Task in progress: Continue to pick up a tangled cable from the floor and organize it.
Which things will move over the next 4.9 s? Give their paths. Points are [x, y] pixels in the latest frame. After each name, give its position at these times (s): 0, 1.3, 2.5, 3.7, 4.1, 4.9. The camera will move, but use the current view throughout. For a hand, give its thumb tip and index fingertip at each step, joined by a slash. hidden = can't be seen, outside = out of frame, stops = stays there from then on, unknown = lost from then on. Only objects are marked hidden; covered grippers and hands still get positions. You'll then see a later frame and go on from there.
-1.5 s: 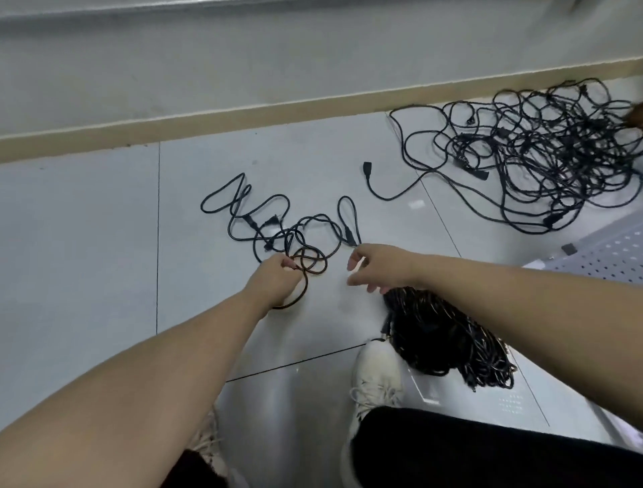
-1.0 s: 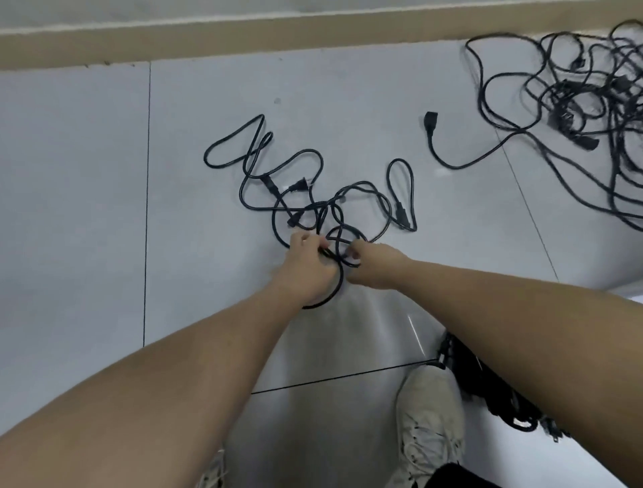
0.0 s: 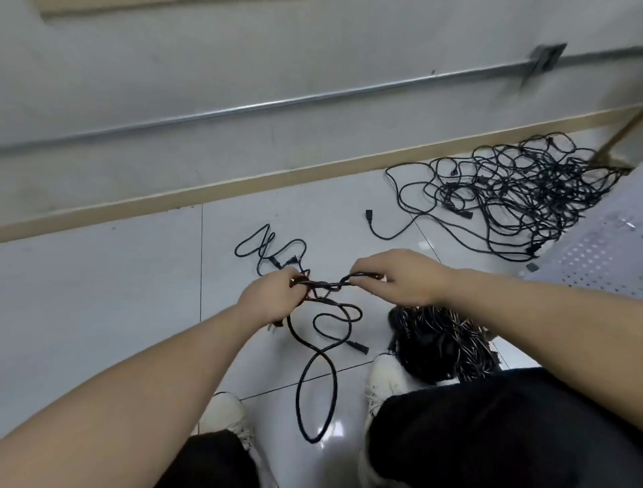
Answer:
black power cable: [323, 297] [296, 313] [332, 317] [320, 338] [332, 317] [353, 307]
left hand: [299, 284]/[301, 282] [212, 269]/[227, 265] [299, 243]/[313, 254] [235, 210]/[242, 233] [268, 219]/[278, 247] [358, 272]/[369, 299]
right hand: [352, 277]/[354, 284] [381, 229]/[373, 232] [327, 258]/[345, 310] [338, 257]/[336, 264] [332, 213]/[336, 245] [357, 200]/[348, 217]

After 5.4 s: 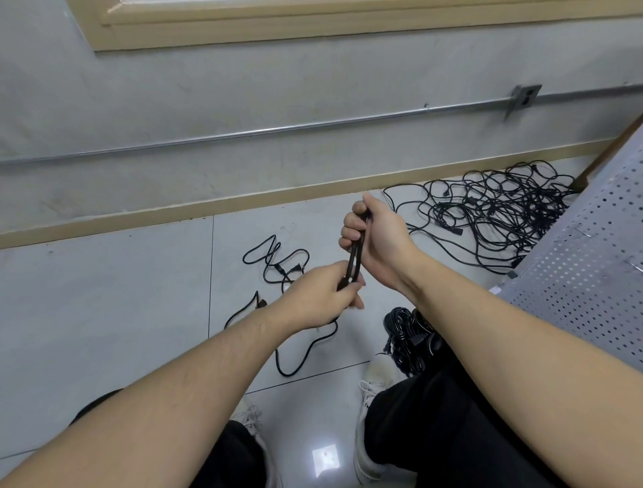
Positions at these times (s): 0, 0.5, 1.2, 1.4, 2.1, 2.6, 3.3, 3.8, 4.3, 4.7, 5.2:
black power cable: [352, 274] [319, 273] [304, 276] [324, 274] [336, 263] [328, 255] [344, 253] [356, 252] [353, 266] [339, 269] [308, 254]
left hand: [362, 281]/[361, 286] [324, 230]/[326, 228] [276, 237]/[287, 238] [316, 247]/[326, 248] [336, 266]/[354, 257] [325, 255]/[348, 246] [339, 249]/[343, 255] [359, 262]/[361, 264] [370, 269]/[381, 261] [355, 232]/[380, 262] [296, 201]/[312, 217]
right hand: [362, 198]/[360, 214] [335, 251]/[314, 265] [336, 259]/[337, 266] [337, 243]/[340, 251] [344, 225]/[354, 224] [358, 219]/[368, 222] [362, 215]/[364, 227] [375, 200]/[377, 217] [374, 196]/[372, 217] [373, 194]/[365, 220] [328, 252]/[308, 274]

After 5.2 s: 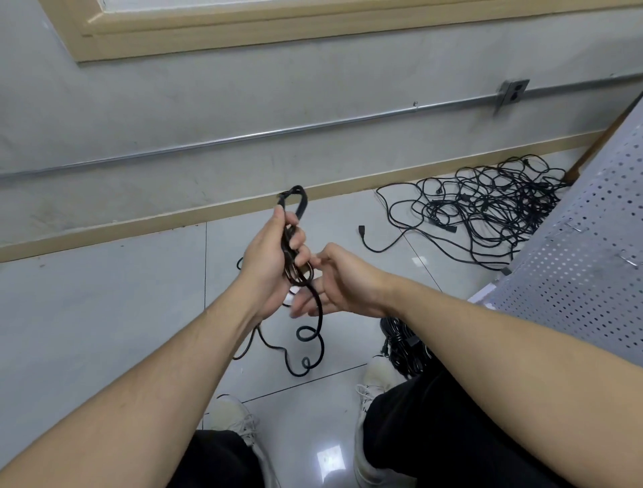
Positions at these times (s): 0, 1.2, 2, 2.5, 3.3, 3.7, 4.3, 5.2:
black power cable: [294, 262] [334, 259] [320, 261] [329, 259] [300, 238] [240, 220] [300, 236] [324, 258]
left hand: [280, 208]/[297, 224] [340, 255]/[335, 278] [336, 273]/[323, 279] [352, 279]/[338, 277] [319, 231]/[325, 215] [256, 211]/[257, 204] [307, 227]/[315, 240] [337, 263]/[336, 275]
right hand: [316, 259]/[296, 281] [333, 221]/[369, 244] [338, 222]/[337, 237] [349, 196]/[348, 218] [333, 224]/[305, 254] [301, 276]/[325, 288] [321, 229]/[328, 247] [339, 214]/[357, 221]

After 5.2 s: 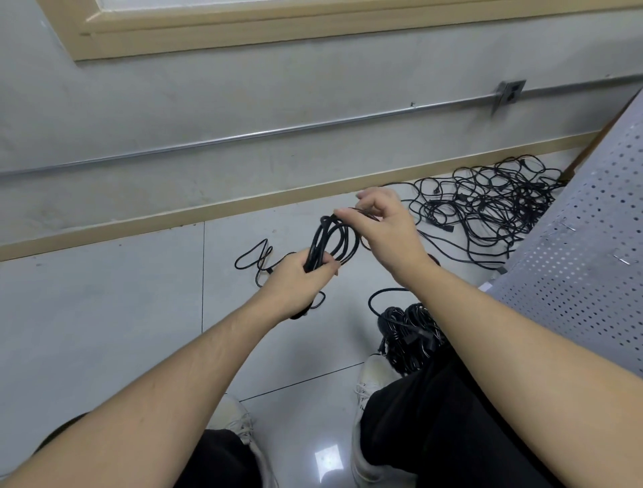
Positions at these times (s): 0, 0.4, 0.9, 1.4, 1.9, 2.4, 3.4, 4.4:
black power cable: [321, 257] [320, 256] [336, 264] [313, 248] [239, 222] [248, 231] [307, 268] [319, 264]
left hand: [334, 261]/[333, 273] [333, 261]/[340, 274] [360, 273]/[356, 287] [328, 250]/[326, 260] [244, 205]/[246, 215] [256, 220]/[258, 227] [317, 264]/[308, 278] [334, 289]/[319, 250]
right hand: [336, 213]/[354, 219] [326, 211]/[334, 227] [335, 205]/[357, 223] [351, 196]/[319, 237] [295, 265]/[314, 275] [313, 243]/[311, 262] [339, 253]/[349, 262] [341, 266]/[351, 287]

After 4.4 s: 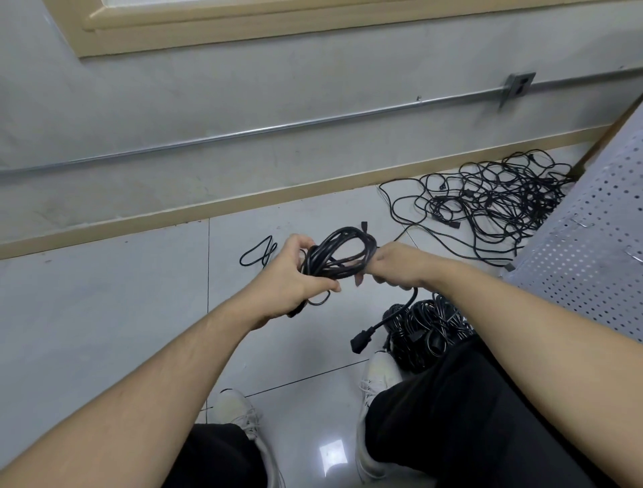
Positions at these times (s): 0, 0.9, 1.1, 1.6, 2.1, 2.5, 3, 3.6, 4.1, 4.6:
black power cable: [323, 262] [312, 300] [322, 307] [312, 251] [290, 258] [318, 297] [325, 261] [294, 243] stops
left hand: [338, 286]/[324, 247] [313, 325]/[304, 295] [340, 327]/[306, 309] [292, 229]/[300, 227] [274, 228]/[279, 236] [312, 249]/[319, 287] [316, 238]/[307, 240] [292, 227]/[292, 245] [283, 227]/[280, 240] [287, 228]/[290, 241]
right hand: [345, 264]/[356, 284] [307, 282]/[326, 267] [318, 276]/[347, 259] [331, 264]/[344, 277] [291, 296]/[312, 294] [313, 261]/[321, 260] [337, 262]/[327, 280] [321, 271]/[309, 253] [311, 279]/[303, 261] [304, 244]/[316, 226]

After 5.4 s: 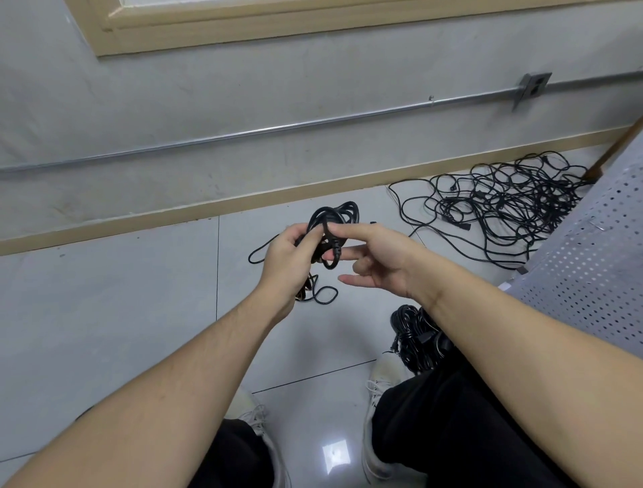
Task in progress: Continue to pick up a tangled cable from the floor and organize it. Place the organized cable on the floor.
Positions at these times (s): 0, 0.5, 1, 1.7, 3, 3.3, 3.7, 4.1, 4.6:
black power cable: [323, 241] [333, 236] [332, 236] [327, 242] [399, 299] [388, 324] [372, 323] stops
black power cable: [313, 289] [313, 289] [313, 289] [313, 289] [313, 289] [313, 289] [313, 289] [313, 289] [304, 228]
left hand: [321, 224]/[328, 229] [339, 230]/[331, 225] [345, 233]/[330, 232] [326, 225]/[325, 223] [395, 306]/[390, 294] [379, 326]/[379, 329] [344, 311]/[345, 310] [322, 299]/[319, 288] [321, 291]/[320, 278]
right hand: [327, 229]/[325, 236] [336, 228]/[335, 237] [335, 223]/[338, 231] [331, 219]/[328, 217] [396, 275]/[401, 284] [387, 312]/[388, 315] [365, 306]/[366, 302] [335, 302]/[337, 299] [334, 289]/[334, 274]

